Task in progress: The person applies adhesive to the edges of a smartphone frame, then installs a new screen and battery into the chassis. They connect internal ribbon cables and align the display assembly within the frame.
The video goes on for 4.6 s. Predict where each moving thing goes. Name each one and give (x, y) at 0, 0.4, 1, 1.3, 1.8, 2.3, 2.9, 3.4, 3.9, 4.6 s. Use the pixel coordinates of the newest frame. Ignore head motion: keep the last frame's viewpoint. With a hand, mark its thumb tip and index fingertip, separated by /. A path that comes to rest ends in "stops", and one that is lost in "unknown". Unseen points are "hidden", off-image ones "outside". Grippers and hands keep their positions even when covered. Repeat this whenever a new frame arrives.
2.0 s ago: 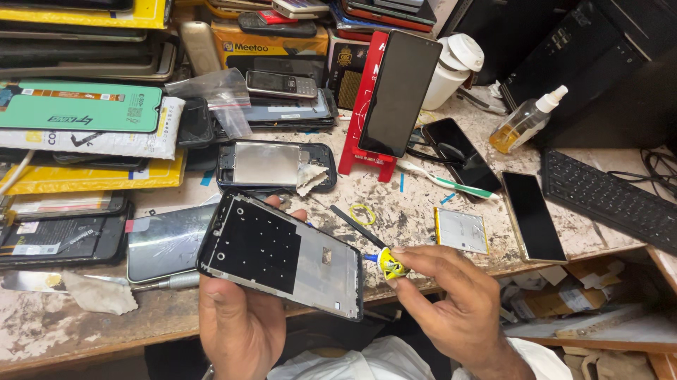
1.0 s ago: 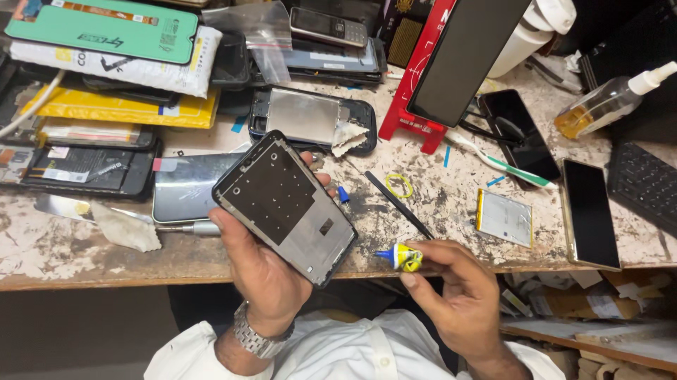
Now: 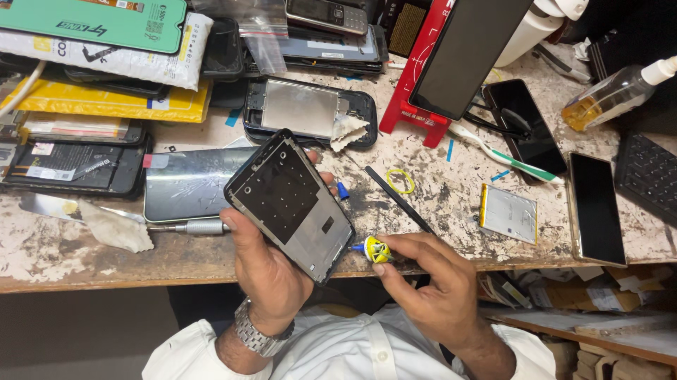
smartphone chassis: (290, 206) (289, 206) (287, 205) (286, 205) (285, 205) (284, 204) (279, 205) (278, 205) (277, 205) (315, 269)
yellow glue tube: (376, 249) (378, 245) (371, 254) (367, 257) (364, 256) (359, 267) (354, 270) (353, 273) (346, 279) (384, 223)
left hand: (218, 215)/(285, 153) (219, 216)/(283, 152) (215, 217)/(282, 154) (214, 215)/(281, 153) (215, 217)/(278, 154) (214, 217)/(280, 155) (211, 216)/(273, 151) (209, 216)/(267, 148) (207, 217)/(263, 147) (226, 251)/(319, 193)
right hand: (383, 267)/(386, 235) (383, 262)/(388, 232) (377, 271)/(383, 240) (375, 274)/(379, 243) (373, 271)/(377, 242) (367, 284)/(369, 252) (362, 287)/(362, 255) (361, 289)/(363, 258) (354, 296)/(354, 266) (391, 240)/(406, 216)

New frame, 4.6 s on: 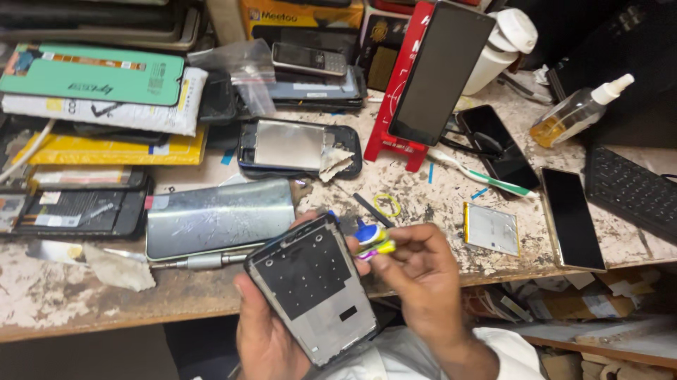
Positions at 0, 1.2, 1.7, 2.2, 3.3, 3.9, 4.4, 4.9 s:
smartphone chassis: (312, 288) (284, 305) (303, 313) (302, 313) (277, 280) (286, 266) (284, 266) (291, 256)
yellow glue tube: (373, 242) (343, 282) (361, 297) (359, 297) (376, 297) (440, 202) (418, 210) (418, 210)
small blue glue cap: (332, 215) (349, 210) (367, 237) (363, 238) (371, 242) (388, 204) (399, 181) (399, 181)
left hand: (231, 276)/(312, 218) (201, 274)/(287, 230) (227, 276)/(318, 236) (225, 277)/(313, 236) (235, 248)/(314, 238) (206, 244)/(286, 202) (206, 245)/(291, 213) (215, 244)/(288, 202)
right hand: (381, 258)/(393, 234) (356, 218)/(344, 200) (377, 240)/(369, 221) (376, 242)/(366, 224) (382, 284)/(378, 220) (420, 202)/(419, 162) (456, 242)/(477, 200) (467, 264)/(488, 215)

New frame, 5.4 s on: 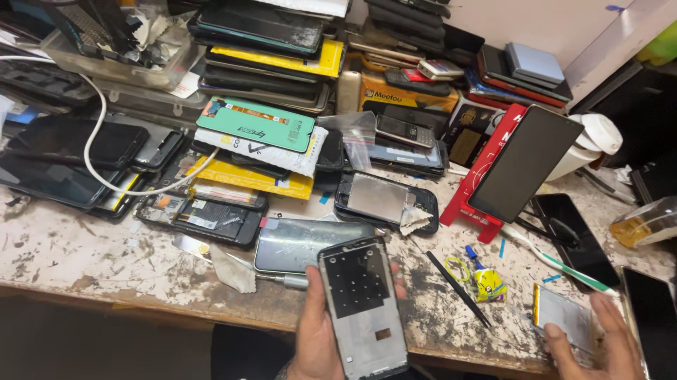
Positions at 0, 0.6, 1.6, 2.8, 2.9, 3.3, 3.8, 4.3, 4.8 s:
smartphone chassis: (363, 309) (244, 322) (216, 330) (248, 317) (276, 308) (331, 300) (425, 322) (438, 318) (466, 321)
replacement screen with green backing: (256, 123) (250, 120) (278, 73) (451, 113) (537, 138) (644, 324) (634, 355) outside (517, 359)
left hand: (307, 266)/(378, 251) (144, 319)/(239, 259) (117, 330)/(218, 268) (144, 338)/(248, 259) (182, 331)/(273, 254) (323, 267)/(363, 273) (372, 316)/(408, 268) (404, 321)/(424, 252) (459, 349)/(449, 249)
right hand: (551, 325)/(594, 298) (289, 158)/(296, 114) (291, 79)/outside (463, 137)/(434, 48) (587, 147)/(527, 57) outside/(620, 253) outside/(623, 305) outside/(569, 335) outside/(540, 331)

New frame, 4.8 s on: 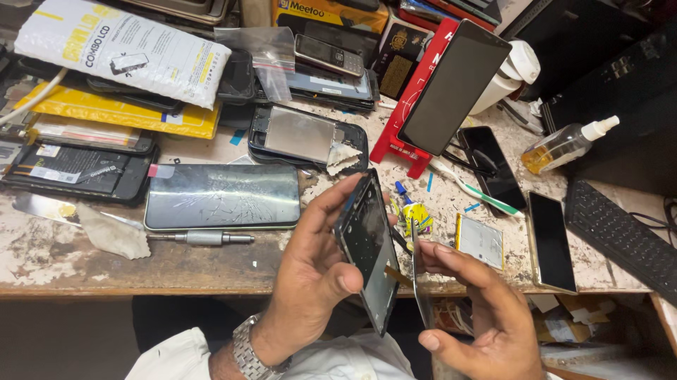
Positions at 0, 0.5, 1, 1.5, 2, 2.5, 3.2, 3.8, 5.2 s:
smartphone chassis: (367, 251) (377, 262) (377, 261) (374, 261) (368, 264) (356, 267) (337, 245) (338, 246) (359, 254)
replacement screen with green backing: (421, 280) (394, 269) (392, 265) (391, 271) (384, 273) (357, 265) (337, 244) (338, 244) hidden
left hand: (352, 281)/(356, 180) (389, 320)/(377, 202) (387, 319)/(377, 208) (383, 323)/(377, 216) (371, 319)/(371, 224) (293, 240)/(346, 201) (331, 219)/(331, 181) (330, 221)/(328, 191) (333, 245)/(347, 233)
right hand: (420, 334)/(441, 251) (382, 319)/(400, 256) (377, 320)/(396, 260) (374, 322)/(393, 263) (371, 325)/(387, 262) (433, 276)/(416, 244) (394, 303)/(386, 276) (383, 305)/(384, 277) (373, 296)/(385, 271)

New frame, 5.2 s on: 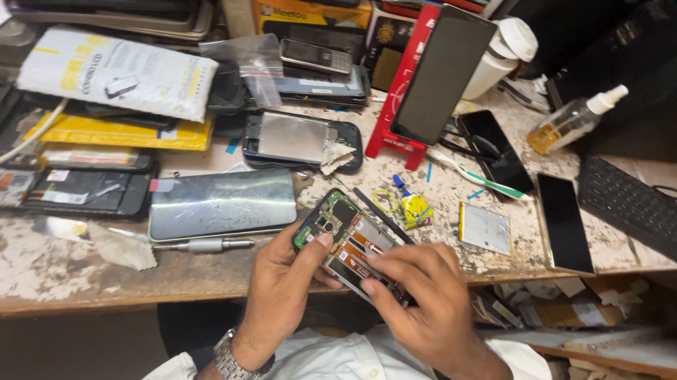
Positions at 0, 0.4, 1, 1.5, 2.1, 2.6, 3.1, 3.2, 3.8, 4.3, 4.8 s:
smartphone chassis: (351, 247) (350, 241) (347, 240) (347, 238) (347, 236) (348, 231) (358, 257) (360, 256) (354, 258) stops
right hand: (368, 287)/(377, 261) (354, 269)/(361, 256) (357, 270)/(360, 257) (354, 273)/(350, 249) (352, 276)/(343, 248) (349, 282)/(337, 246) (384, 277)/(399, 220) (381, 290)/(394, 224) (356, 280)/(366, 236) (344, 268)/(344, 248) (344, 267)/(358, 245)

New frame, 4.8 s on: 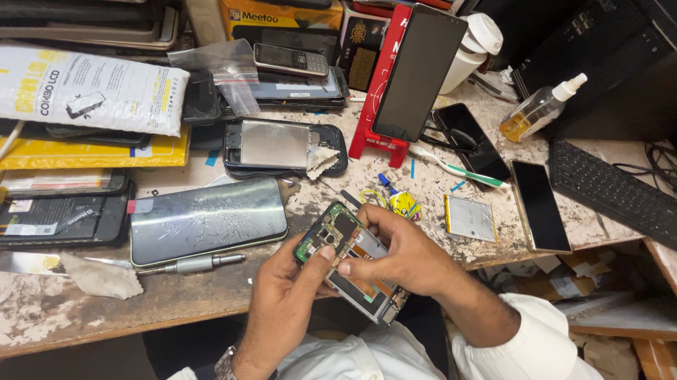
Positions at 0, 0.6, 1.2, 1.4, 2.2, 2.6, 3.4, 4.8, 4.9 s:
smartphone chassis: (353, 262) (349, 254) (339, 243) (341, 258) (338, 258) (340, 258) (359, 246) stops
silver phone battery: (470, 217) (470, 217) (470, 217) (470, 217) (470, 217) (482, 224) (442, 246) (373, 265) (372, 267)
left hand: (324, 251)/(336, 237) (322, 247)/(333, 235) (323, 249)/(333, 239) (317, 257)/(322, 238) (314, 268)/(323, 243) (315, 267)/(324, 242) (336, 255)/(346, 237) (344, 265)/(347, 241) (344, 265)/(347, 239)
right hand: (343, 266)/(354, 243) (343, 265)/(358, 225) (350, 280)/(337, 259) (357, 318)/(359, 264) (485, 240)/(490, 203) (485, 240)/(492, 215) (459, 233)/(453, 214) (400, 239)/(384, 227) (394, 244)/(381, 232)

